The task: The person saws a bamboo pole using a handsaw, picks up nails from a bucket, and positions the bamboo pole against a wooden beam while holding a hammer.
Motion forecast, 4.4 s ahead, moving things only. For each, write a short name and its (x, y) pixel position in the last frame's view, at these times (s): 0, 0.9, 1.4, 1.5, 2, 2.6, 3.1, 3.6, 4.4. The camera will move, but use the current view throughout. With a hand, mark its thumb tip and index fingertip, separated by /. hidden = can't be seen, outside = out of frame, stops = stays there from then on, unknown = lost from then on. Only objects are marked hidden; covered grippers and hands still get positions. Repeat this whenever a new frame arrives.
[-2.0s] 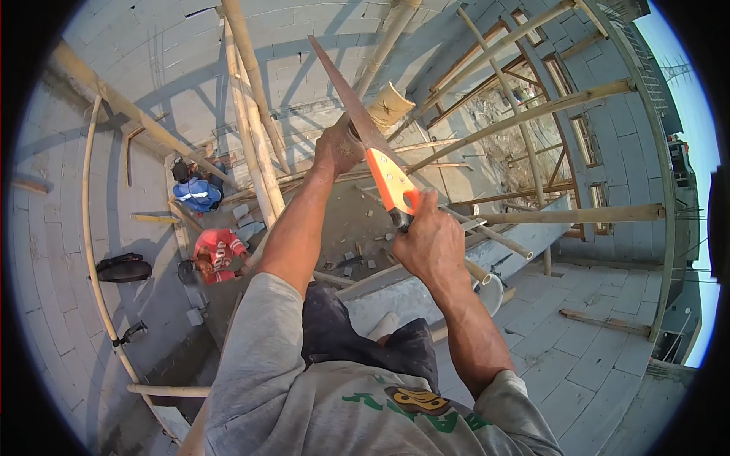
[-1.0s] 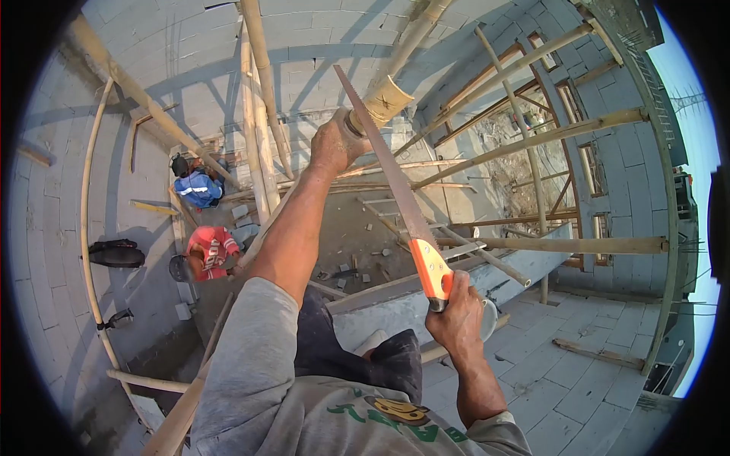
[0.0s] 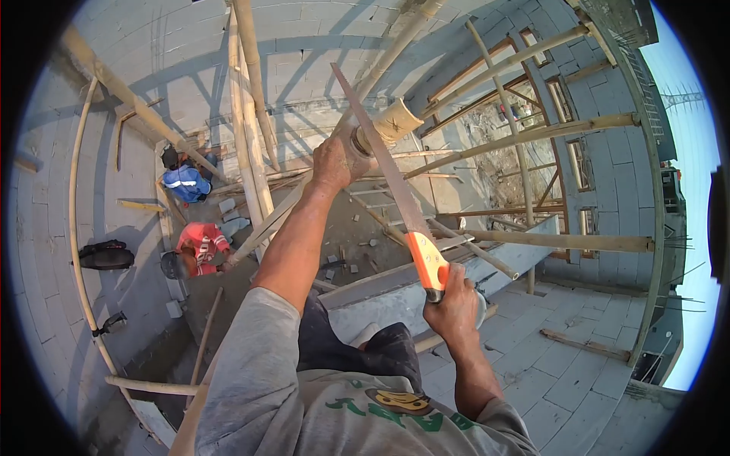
handsaw with orange and black handle: (407, 209) (436, 260) (468, 287) (454, 278) (450, 298) (495, 361) outside outside hidden
long bamboo pole: (285, 207) (281, 202) (328, 173) (332, 170) (320, 170) stops
left hand: (374, 157)/(357, 135) (372, 155)/(351, 133) (410, 131)/(385, 94) (406, 120)/(388, 112) (392, 258)/(404, 232) (389, 245)/(379, 232) (433, 303)/(425, 296) (503, 387)/(496, 377) (335, 342)/(307, 327)
right hand: (436, 288)/(447, 269) (471, 350)/(482, 331) (454, 359)/(467, 349) (443, 360)/(456, 351) (427, 366)/(443, 358) (462, 403)/(470, 403) outside outside (476, 407)/(480, 399)

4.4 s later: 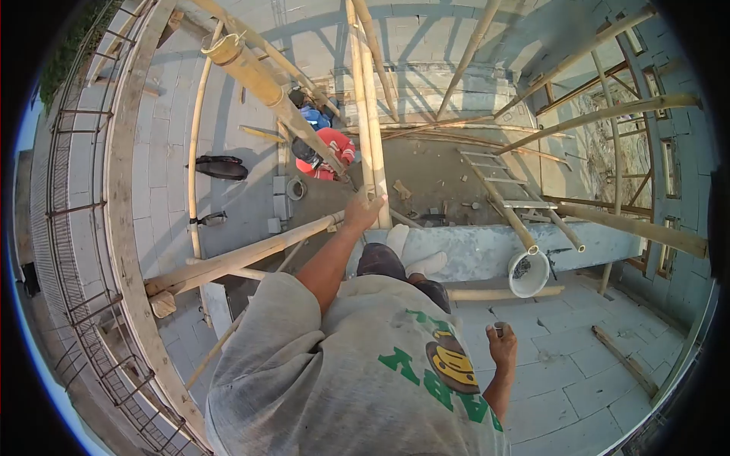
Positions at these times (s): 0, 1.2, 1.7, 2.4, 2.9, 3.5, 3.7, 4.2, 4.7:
white plastic bucket: (528, 274) (528, 274) (528, 274) (496, 264) stops
handful of nails: hidden hidden (487, 258) (487, 258) (487, 258) (480, 260) (478, 262) (478, 262) (468, 258)
left hand: (386, 198)/(371, 186) (443, 226)/(431, 218) (463, 245)/(453, 239) (485, 249)/(481, 239) (481, 248)/(474, 245) (484, 249)/(477, 245) (485, 249)/(478, 244) stops
right hand: (490, 328)/(497, 326) (506, 279)/(505, 284) (507, 264)/(509, 265) (484, 259)/(491, 262) (471, 264)/(473, 262) (476, 265)/(479, 262) (478, 264)/(478, 261) (477, 258)/(481, 265) (469, 252)/(468, 260)

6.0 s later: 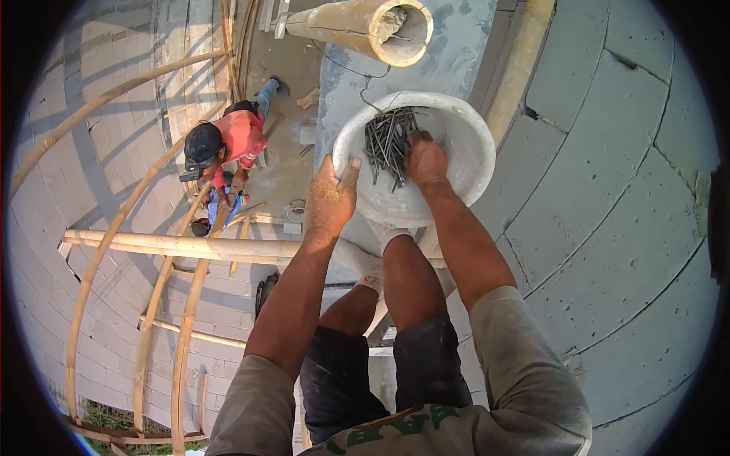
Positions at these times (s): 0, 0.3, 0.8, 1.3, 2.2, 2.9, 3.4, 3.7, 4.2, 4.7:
white plastic bucket: (414, 158) (414, 160) (415, 158) (407, 139) stops
handful of nails: (415, 141) (411, 142) (418, 141) (406, 270) outside outside hidden hidden hidden hidden
left hand: (359, 161)/(345, 163) (361, 161)/(347, 159) (363, 164)/(346, 158) (289, 319)/(295, 293) outside outside outside/(470, 452) (486, 436)/(487, 423) (442, 432)/(427, 424) (460, 440)/(459, 435)
right hand: (411, 153)/(412, 142) (412, 147)/(414, 144) (416, 143)/(419, 137) (395, 276)/(397, 269) outside outside outside outside outside outside

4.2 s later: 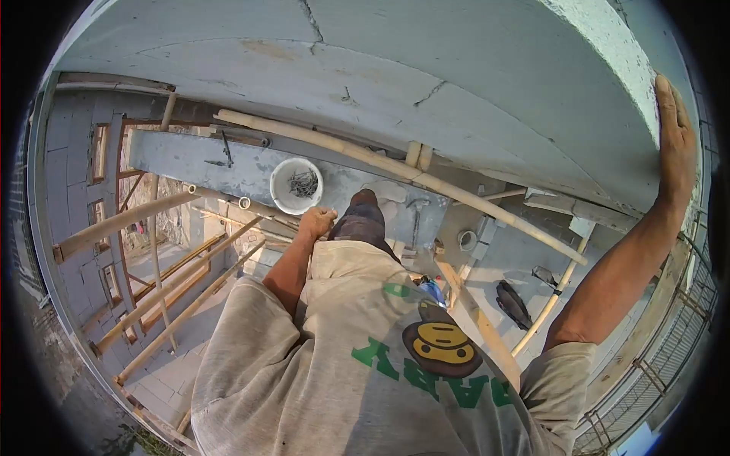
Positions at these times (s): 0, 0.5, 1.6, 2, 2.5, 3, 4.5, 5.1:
handful of nails: hidden hidden (452, 258) (416, 222) (421, 241) (406, 362) hidden hidden
metal claw hammer: (416, 219) (416, 219) (416, 219) (414, 219) (387, 237) (376, 352) (361, 383) (362, 379)
left hand: (335, 214)/(332, 220) (404, 194)/(395, 194) (444, 266)/(442, 253) (411, 225)/(411, 221) (415, 247)/(414, 238) (401, 368)/(400, 362) outside outside
right hand: (661, 83)/(662, 76) (474, 270)/(473, 272) (375, 268)/(368, 268) (416, 230)/(419, 232) (385, 251)/(380, 248) (393, 363)/(390, 359) (374, 400)/(374, 397) (377, 394)/(375, 393)

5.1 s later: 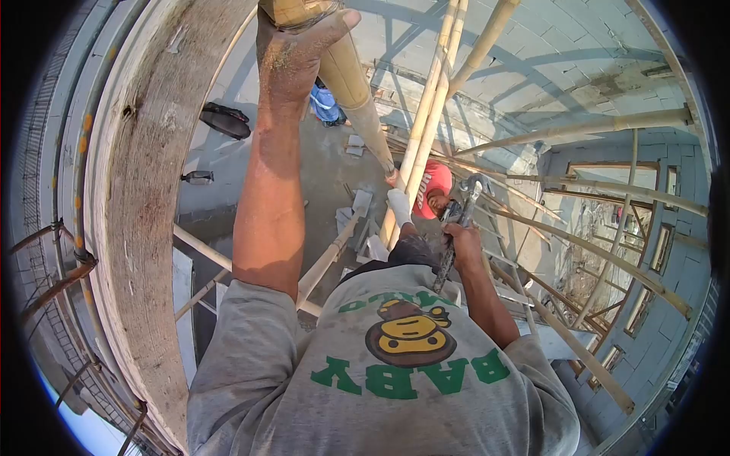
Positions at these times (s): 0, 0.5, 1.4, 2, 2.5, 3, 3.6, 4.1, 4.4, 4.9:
long bamboo pole: (354, 97) (360, 100) (353, 95) (309, 117) (313, 100) (309, 88) (314, 85) (318, 85) (322, 84) (330, 90)
left hand: (352, 15)/outside (364, 19)/(338, 6) (360, 14)/outside (265, 44)/(247, 36) (301, 20)/(270, 7) (313, 2)/outside outside (271, 8)/outside outside outside
right hand: (445, 227)/(449, 228) (442, 226)/(444, 228) (438, 229)/(438, 238) (439, 234)/(440, 241) (436, 230)/(438, 235) (439, 226)/(438, 232) (443, 234)/(444, 240) (456, 234)/(456, 240) (451, 237)/(452, 244) (451, 237)/(452, 244)

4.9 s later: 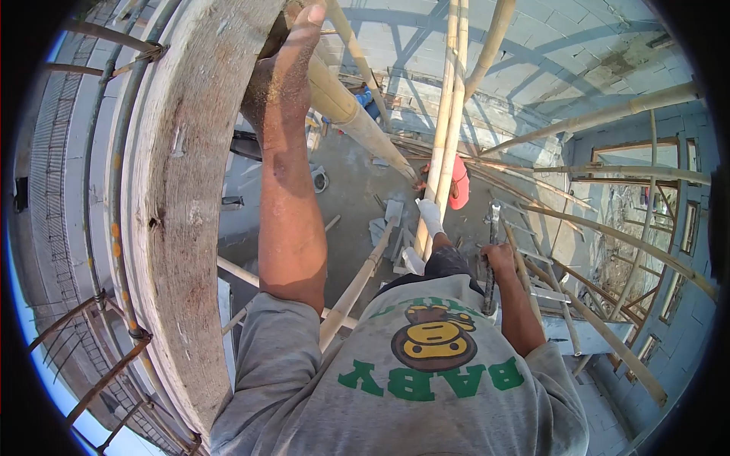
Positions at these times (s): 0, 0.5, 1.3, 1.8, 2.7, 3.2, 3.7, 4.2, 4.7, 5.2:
long bamboo pole: (348, 114) (352, 115) (368, 115) (374, 110) (381, 79) (370, 89) (370, 74) (359, 58) (353, 68) (347, 95)
metal claw hammer: (493, 249) (491, 247) (490, 251) (490, 248) (488, 194) (479, 216) (462, 176) (437, 111) (429, 132) (422, 126)
left hand: (319, 17)/(279, 10) (343, 22)/(275, 1) (335, 15)/(266, 6) (330, 7)/(272, 8) (322, 10)/(253, 19) (322, 12)/(254, 20) (315, 17)/(253, 32) (284, 56)/(208, 85) (275, 73)/(204, 94) (244, 32)/(170, 66)
right hand: (484, 249)/(485, 256) (483, 250)/(484, 255) (483, 253)/(484, 258) (480, 253)/(480, 257) (486, 210)/(489, 217) (479, 227)/(484, 228) (467, 195)/(473, 192) (458, 117)/(457, 121) (455, 129)/(451, 130) (445, 130)/(444, 129)

